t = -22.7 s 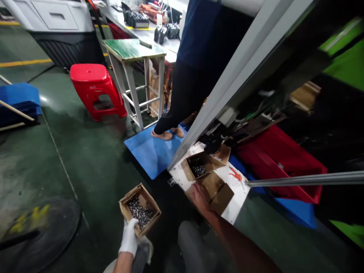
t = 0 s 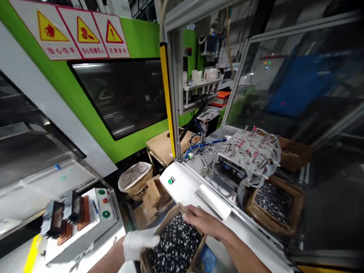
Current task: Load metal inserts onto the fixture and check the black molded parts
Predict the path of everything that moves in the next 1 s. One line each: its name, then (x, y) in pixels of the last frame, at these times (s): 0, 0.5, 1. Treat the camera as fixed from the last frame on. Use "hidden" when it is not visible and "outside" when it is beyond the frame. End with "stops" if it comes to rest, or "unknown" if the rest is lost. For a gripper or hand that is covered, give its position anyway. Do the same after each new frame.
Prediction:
small cardboard box of metal inserts: (173, 244) (190, 183) (199, 152)

